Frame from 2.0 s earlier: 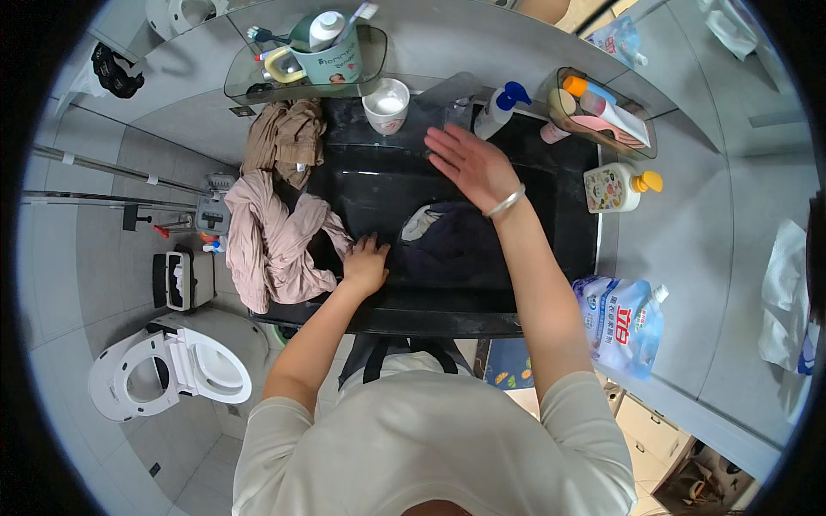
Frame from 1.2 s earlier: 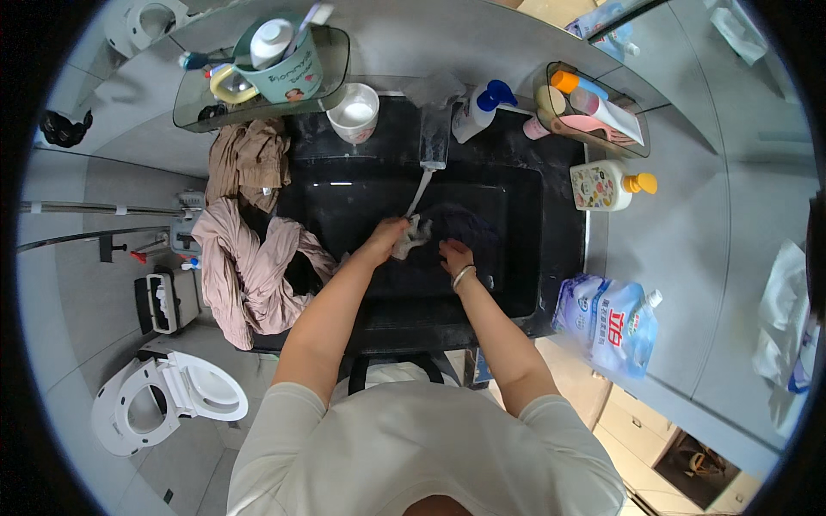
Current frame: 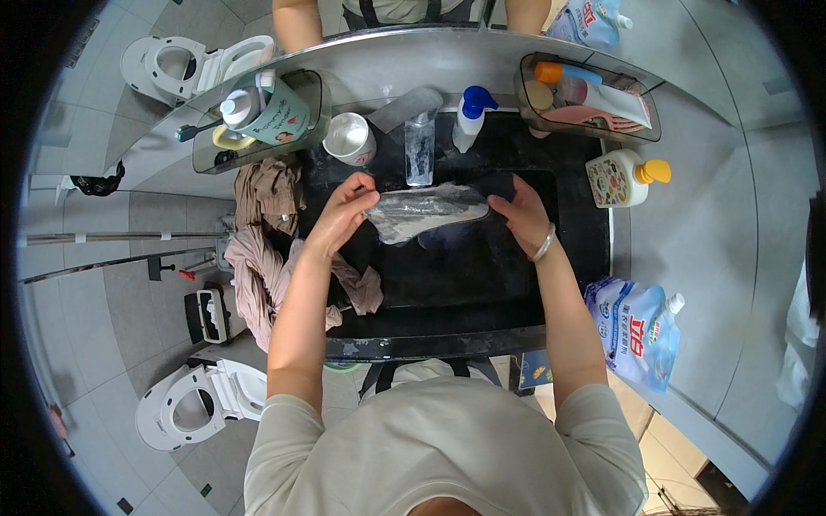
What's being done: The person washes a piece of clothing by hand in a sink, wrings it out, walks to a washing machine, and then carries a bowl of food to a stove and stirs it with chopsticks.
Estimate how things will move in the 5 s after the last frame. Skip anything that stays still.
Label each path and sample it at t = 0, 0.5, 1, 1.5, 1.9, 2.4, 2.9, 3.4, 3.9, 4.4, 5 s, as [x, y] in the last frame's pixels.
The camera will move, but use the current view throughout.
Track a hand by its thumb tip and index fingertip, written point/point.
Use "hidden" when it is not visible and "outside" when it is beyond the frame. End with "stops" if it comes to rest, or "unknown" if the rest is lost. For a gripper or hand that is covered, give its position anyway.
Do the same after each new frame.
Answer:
dark navy underwear with grey lining: [429, 215] [421, 232] [421, 227] [419, 224] [417, 234] [428, 214] [414, 227] [433, 213] [418, 216] [443, 244] [471, 251]
left hand: [378, 195]/[378, 192] [399, 245]/[406, 232] [391, 235]/[386, 214] [394, 214]/[387, 207] [416, 195]/[405, 196] [403, 198]/[397, 189] [404, 192]/[393, 193] [450, 200]/[434, 207] [405, 201]/[399, 206] [410, 227]/[407, 227] [431, 249]/[435, 241]
right hand: [490, 194]/[488, 174] [433, 243]/[430, 230] [448, 232]/[452, 203] [444, 211]/[429, 203] [429, 205]/[411, 214] [458, 196]/[441, 194] [425, 205]/[411, 211] [441, 190]/[428, 196] [438, 196]/[432, 197] [486, 229]/[486, 219] [458, 288]/[452, 280]

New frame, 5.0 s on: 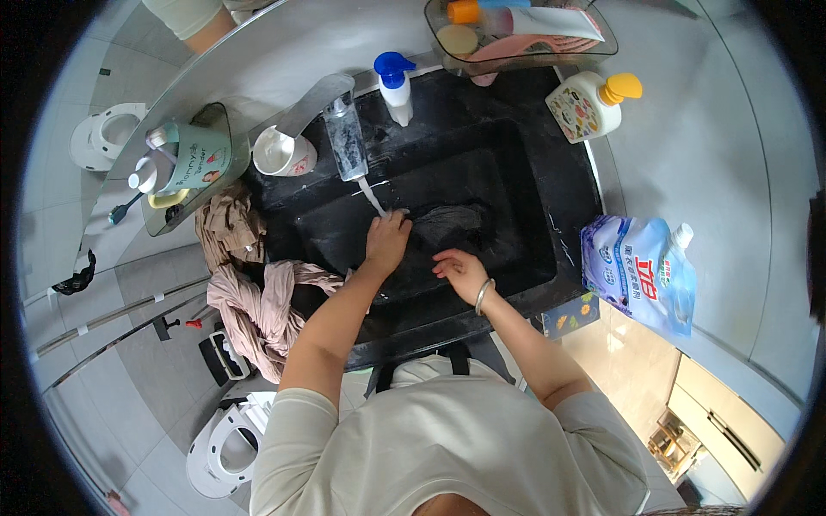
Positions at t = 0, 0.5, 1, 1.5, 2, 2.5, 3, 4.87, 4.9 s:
dark navy underwear with grey lining: [445, 224] [458, 230] [495, 247] [508, 254] [575, 181] [576, 140] [585, 171] [404, 269] [399, 267]
white soap bottle with yellow pump: [586, 106] [586, 106] [586, 106] [586, 106] [591, 108] [595, 104] [591, 116] [574, 145] [574, 145]
left hand: [405, 233]/[408, 224] [431, 242]/[430, 232] [484, 328]/[494, 311] [425, 212]/[426, 214] [574, 93]/[619, 84] [578, 75]/[619, 81] [615, 90]/[627, 90] [375, 255]/[375, 257] [377, 260]/[376, 260]
right hand: [443, 266]/[435, 260] [443, 265]/[436, 255] [471, 234]/[470, 220] [491, 257]/[492, 234] [564, 136]/[560, 104] [555, 85]/[553, 62] [559, 128]/[552, 95] [470, 266]/[461, 254] [470, 263]/[462, 246]

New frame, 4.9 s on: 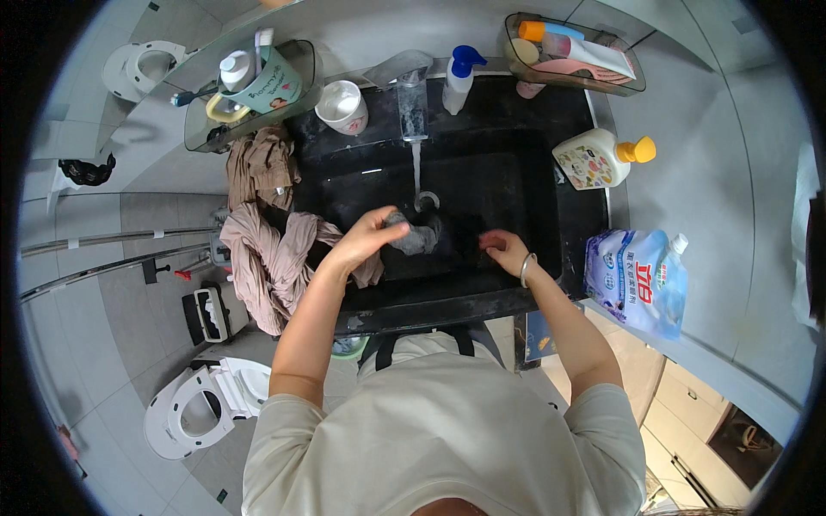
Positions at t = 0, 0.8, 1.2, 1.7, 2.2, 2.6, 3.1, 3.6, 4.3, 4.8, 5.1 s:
dark navy underwear with grey lining: [426, 236] [423, 239] [422, 240] [426, 248] [432, 259] [421, 250] [423, 241] [426, 253] [422, 225] [424, 227] [418, 206]
left hand: [408, 225]/[404, 227] [433, 227]/[431, 232] [412, 239]/[406, 239] [421, 218]/[422, 225] [425, 220]/[422, 227] [414, 260]/[403, 262] [397, 244]/[398, 237] [390, 250]/[385, 252] [398, 222]/[397, 211] [416, 195]/[411, 210] [395, 190]/[395, 192]
right hand: [483, 252]/[478, 236] [427, 228]/[419, 237] [423, 221]/[429, 204] [426, 229]/[417, 236] [434, 234]/[429, 237] [438, 250]/[435, 209] [454, 252]/[447, 245] [466, 255]/[467, 243] [443, 213]/[441, 208] [429, 206]/[418, 213] [432, 182]/[423, 187]

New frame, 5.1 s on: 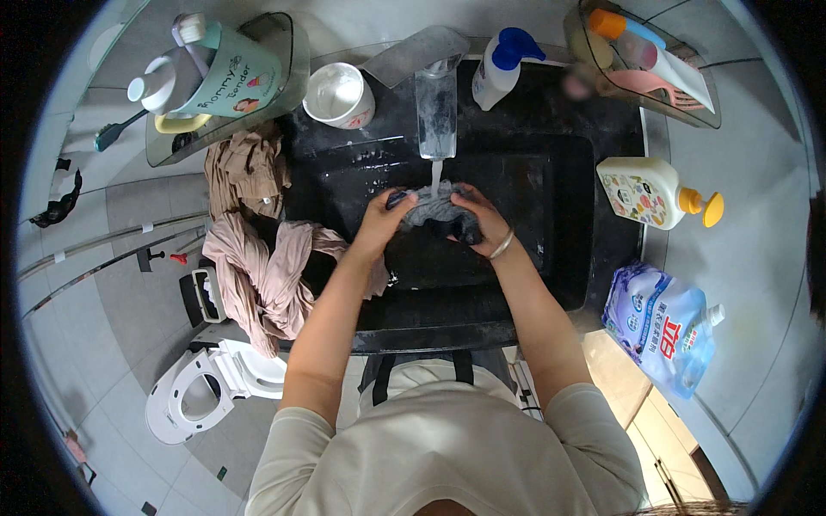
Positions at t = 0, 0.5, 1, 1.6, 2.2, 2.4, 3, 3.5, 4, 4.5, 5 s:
dark navy underwear with grey lining: [436, 214] [424, 219] [443, 197] [458, 201] [440, 204] [434, 205] [413, 191] [445, 208] [445, 204] [458, 200] [443, 213]
left hand: [410, 193]/[409, 193] [407, 178]/[404, 188] [458, 190]/[442, 192] [475, 187]/[462, 188] [465, 182]/[459, 185] [412, 156]/[411, 165] [482, 198]/[466, 188] [407, 190]/[403, 203] [434, 159]/[442, 163] [423, 201]/[414, 202] [429, 178]/[438, 174]
right hand: [456, 188]/[443, 191] [435, 189]/[421, 191] [453, 167]/[435, 170] [443, 184]/[433, 176] [441, 202]/[430, 176] [427, 230]/[449, 174] [479, 177]/[459, 174] [486, 190]/[485, 179] [465, 213]/[459, 180] [498, 193]/[506, 184] [477, 221]/[476, 189]

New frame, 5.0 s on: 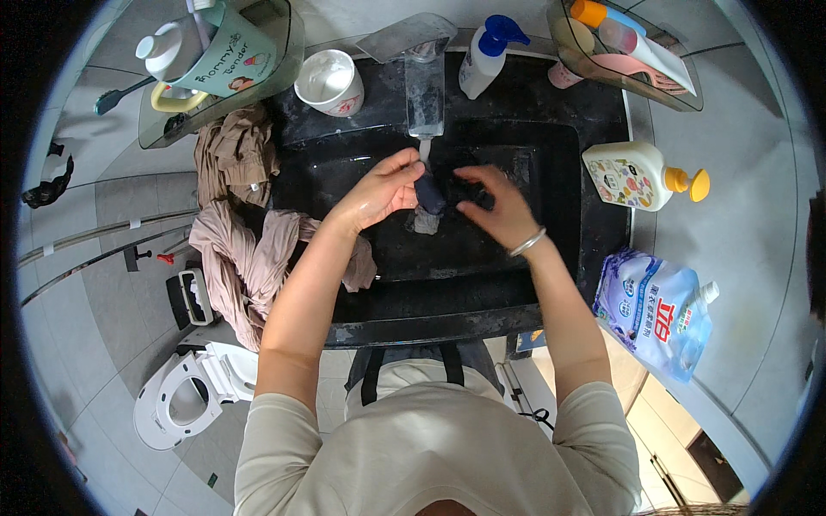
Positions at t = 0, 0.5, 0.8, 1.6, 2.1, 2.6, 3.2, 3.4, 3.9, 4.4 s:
dark navy underwear with grey lining: [430, 199] [437, 201] [446, 204] [484, 225] [486, 207] [476, 197] [491, 223] [494, 239] [527, 233] [472, 239]
left hand: [415, 164]/[424, 161] [422, 188]/[420, 189] [437, 207]/[437, 191] [445, 243]/[439, 239] [447, 191]/[456, 188] [455, 179]/[473, 163] [468, 204]/[461, 170] [482, 214]/[475, 214] [477, 204]/[477, 192] [459, 260]/[466, 232]
right hand: [464, 207]/[463, 175] [488, 184]/[479, 179] [455, 223]/[452, 198] [507, 193]/[507, 190] [522, 214]/[519, 213] [492, 243]/[501, 214] [521, 222]/[514, 219] [532, 224]/[524, 218] [585, 240]/[584, 226] [498, 264]/[491, 234]

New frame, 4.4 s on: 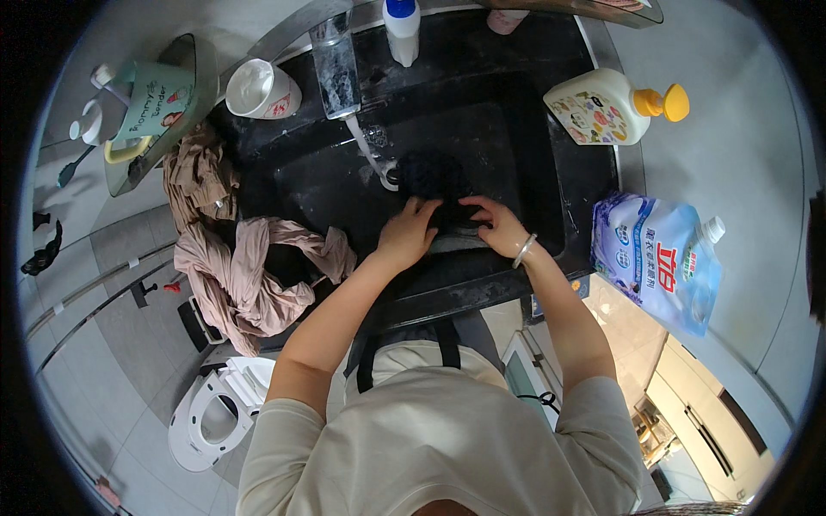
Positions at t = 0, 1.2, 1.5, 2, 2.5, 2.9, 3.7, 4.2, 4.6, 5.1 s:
dark navy underwear with grey lining: [445, 209] [440, 211] [420, 192] [384, 152] [387, 147] [378, 162] [371, 158] [364, 178] [377, 160] [372, 184]
left hand: [436, 233]/[437, 203] [411, 213]/[410, 204] [362, 165]/[375, 173] [363, 145]/[351, 139] [398, 137]/[388, 142] [349, 146]/[357, 145] [340, 134]/[337, 143] [339, 127]/[345, 138] [361, 149]/[357, 144] [355, 128]/[364, 139]
right hand: [478, 231]/[464, 201] [472, 197]/[469, 167] [449, 156]/[439, 158] [421, 128]/[394, 135] [390, 131]/[368, 139] [402, 130]/[387, 134] [382, 152]/[400, 120] [372, 135]/[368, 142] [405, 137]/[398, 130] [382, 149]/[380, 161]

